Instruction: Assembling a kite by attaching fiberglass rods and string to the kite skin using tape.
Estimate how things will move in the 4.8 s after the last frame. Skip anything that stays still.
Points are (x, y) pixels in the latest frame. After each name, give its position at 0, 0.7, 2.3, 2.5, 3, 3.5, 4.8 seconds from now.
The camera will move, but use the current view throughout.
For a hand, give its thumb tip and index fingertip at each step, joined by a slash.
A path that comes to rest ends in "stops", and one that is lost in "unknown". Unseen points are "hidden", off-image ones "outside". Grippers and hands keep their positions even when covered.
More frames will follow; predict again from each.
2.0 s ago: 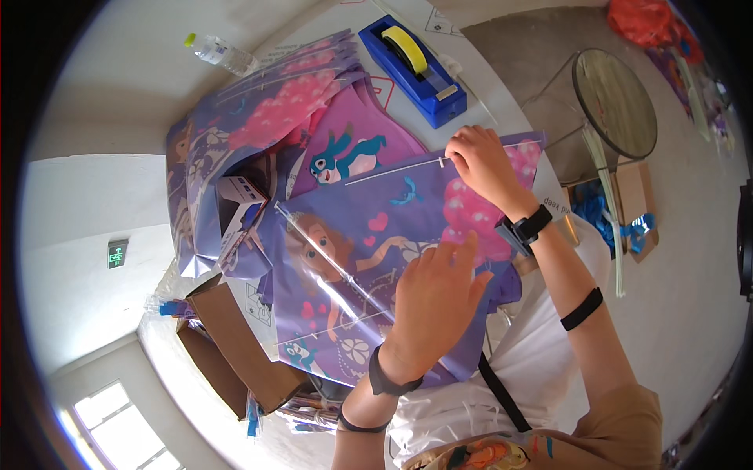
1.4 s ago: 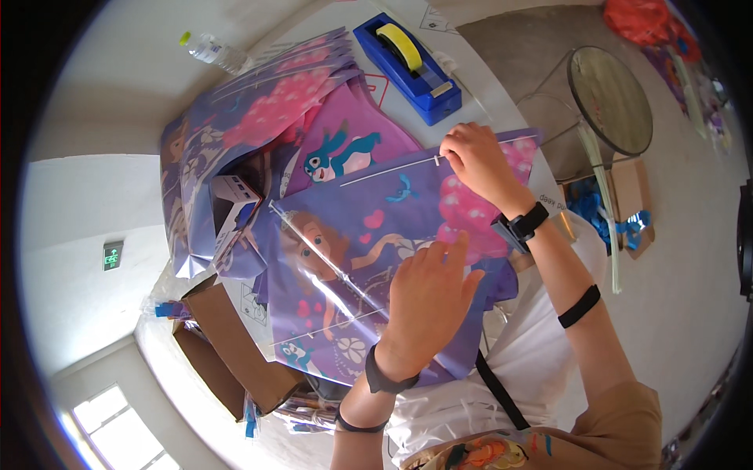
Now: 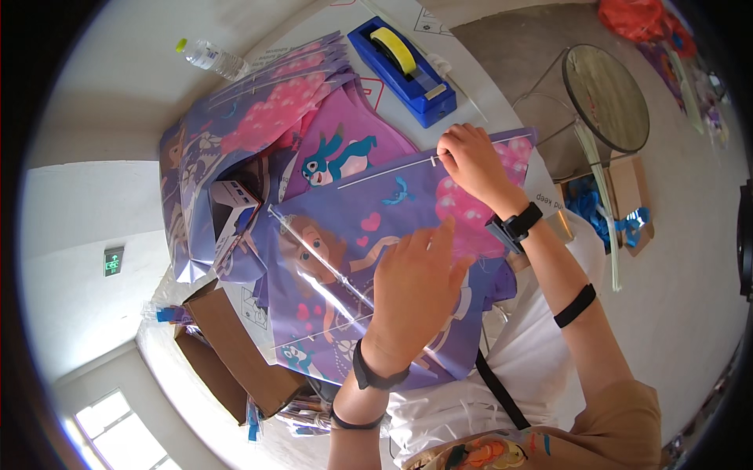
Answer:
left hand: (465, 258)/(449, 220) (431, 194)/(426, 169) (443, 99)/(441, 104) (440, 107)/(433, 109) (311, 181)/(311, 177) (312, 195)/(312, 192) (323, 190)/(321, 191)
right hand: (447, 152)/(448, 152) (466, 102)/(464, 86) (559, 326)/(559, 326) (578, 304)/(580, 302) (575, 192)/(577, 192) (540, 135)/(542, 136) (534, 131)/(543, 119)

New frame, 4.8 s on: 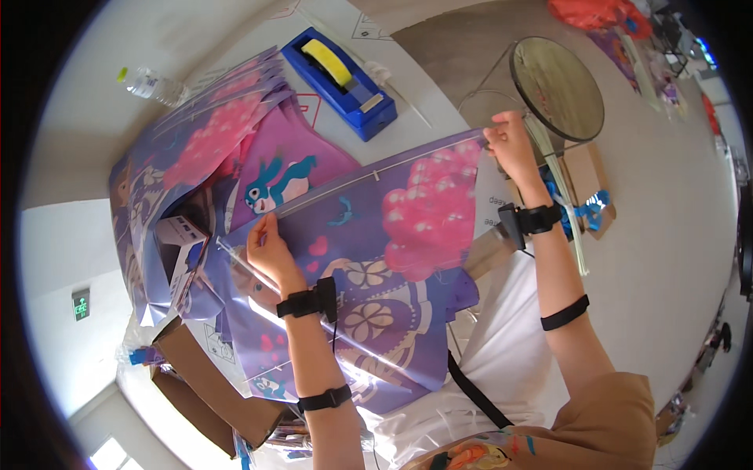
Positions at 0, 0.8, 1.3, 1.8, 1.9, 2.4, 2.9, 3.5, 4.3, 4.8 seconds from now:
left hand: (272, 213)/(271, 214) (274, 211)/(272, 215) (283, 210)/(280, 212) (280, 212)/(260, 217) (279, 222)/(253, 226) (290, 236)/(258, 230) (318, 227)/(293, 204) (326, 244)/(282, 224) (400, 216)/(366, 175) unknown
right hand: (486, 130)/(495, 117) (485, 129)/(495, 122) (490, 127)/(501, 118) (503, 136)/(510, 125) (500, 143)/(507, 129) (367, 224)/(363, 187) (436, 183)/(449, 142) (410, 207)/(405, 166) (368, 83)/(376, 89) (383, 103)/(394, 112)

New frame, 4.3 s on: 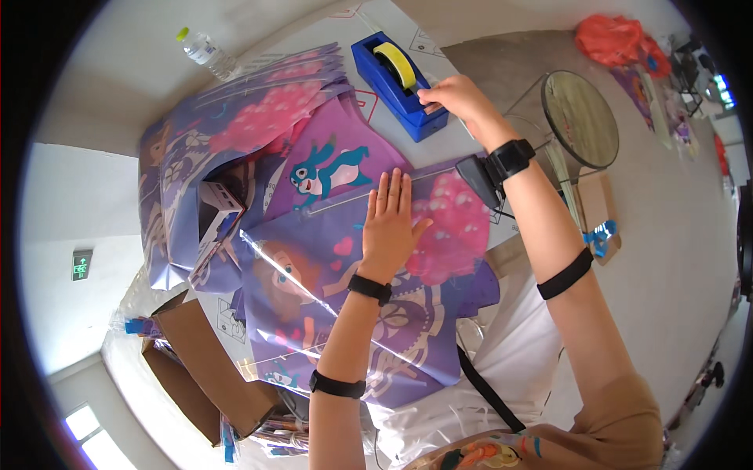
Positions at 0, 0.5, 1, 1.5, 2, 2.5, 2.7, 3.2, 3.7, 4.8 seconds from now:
right hand: (416, 94)/(421, 100) (428, 113)/(435, 123) (436, 151)/(432, 155) (426, 181)/(441, 167) (426, 181)/(441, 171) (467, 180)/(470, 183) (451, 98)/(457, 98) (416, 83)/(424, 95) (439, 137)/(437, 145) (379, 199)/(393, 188)

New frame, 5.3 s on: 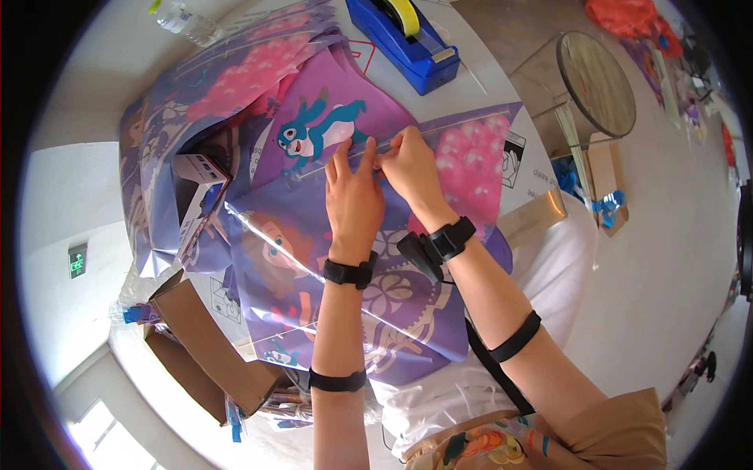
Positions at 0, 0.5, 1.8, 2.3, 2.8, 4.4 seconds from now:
purple princess kite skin: (382, 249) (382, 249) (372, 243) (372, 272) (358, 266) (315, 290)
thin white fiberglass rod: (382, 145) (382, 145) (412, 134) (432, 130) (443, 172) hidden
thin white fiberglass rod: (288, 333) (288, 333) (332, 341) (264, 354) (303, 308) (259, 312)
left hand: (368, 176)/(372, 142) (384, 187)/(378, 146) (333, 205)/(295, 174) (323, 242)/(292, 216) (359, 302)/(318, 294) (341, 296)/(332, 282)
right hand: (380, 154)/(396, 143) (437, 221)/(442, 221) (494, 143)/(493, 108) (517, 127)/(516, 96) (366, 278)/(344, 254) (354, 250)/(346, 249)

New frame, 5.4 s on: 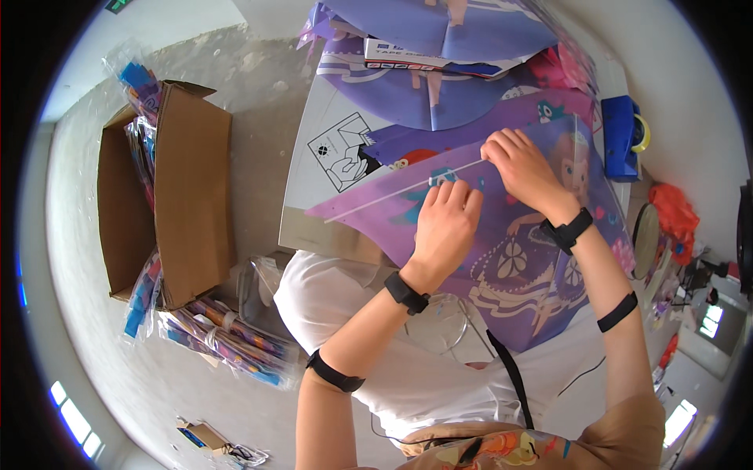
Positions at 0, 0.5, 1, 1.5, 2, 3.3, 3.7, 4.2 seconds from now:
thin white fiberglass rod: (447, 172) (447, 165) (435, 170) (429, 172) (427, 172) (443, 163) stops
left hand: (466, 212)/(474, 202) (462, 212)/(467, 201) (446, 218)/(435, 214) stops
right hand: (500, 160)/(493, 155) (499, 153)/(493, 142) (445, 175)/(444, 168) (435, 179)/(435, 170) (439, 176)/(438, 169) (453, 168)/(451, 158) (454, 168)/(451, 159) (454, 173)/(449, 152)

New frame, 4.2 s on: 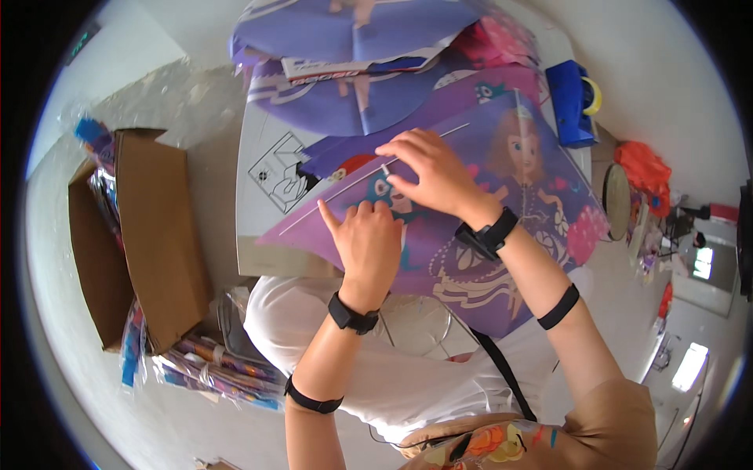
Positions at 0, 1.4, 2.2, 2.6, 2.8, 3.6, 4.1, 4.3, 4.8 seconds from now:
left hand: (394, 222)/(380, 223) (390, 208)/(388, 197) (450, 236)/(453, 220) (601, 230)/(595, 219) (584, 176)/(578, 173) (560, 163)/(553, 163) (572, 131)/(564, 134) (571, 131)/(563, 131) (582, 184)/(577, 155)
right hand: (393, 175)/(384, 155) (438, 160)/(435, 139) (461, 165)/(461, 139) (590, 122)/(587, 124) (576, 118)/(569, 122) (603, 229)/(594, 226) (580, 296)/(579, 300) (576, 296)/(574, 298) (604, 294)/(605, 292)

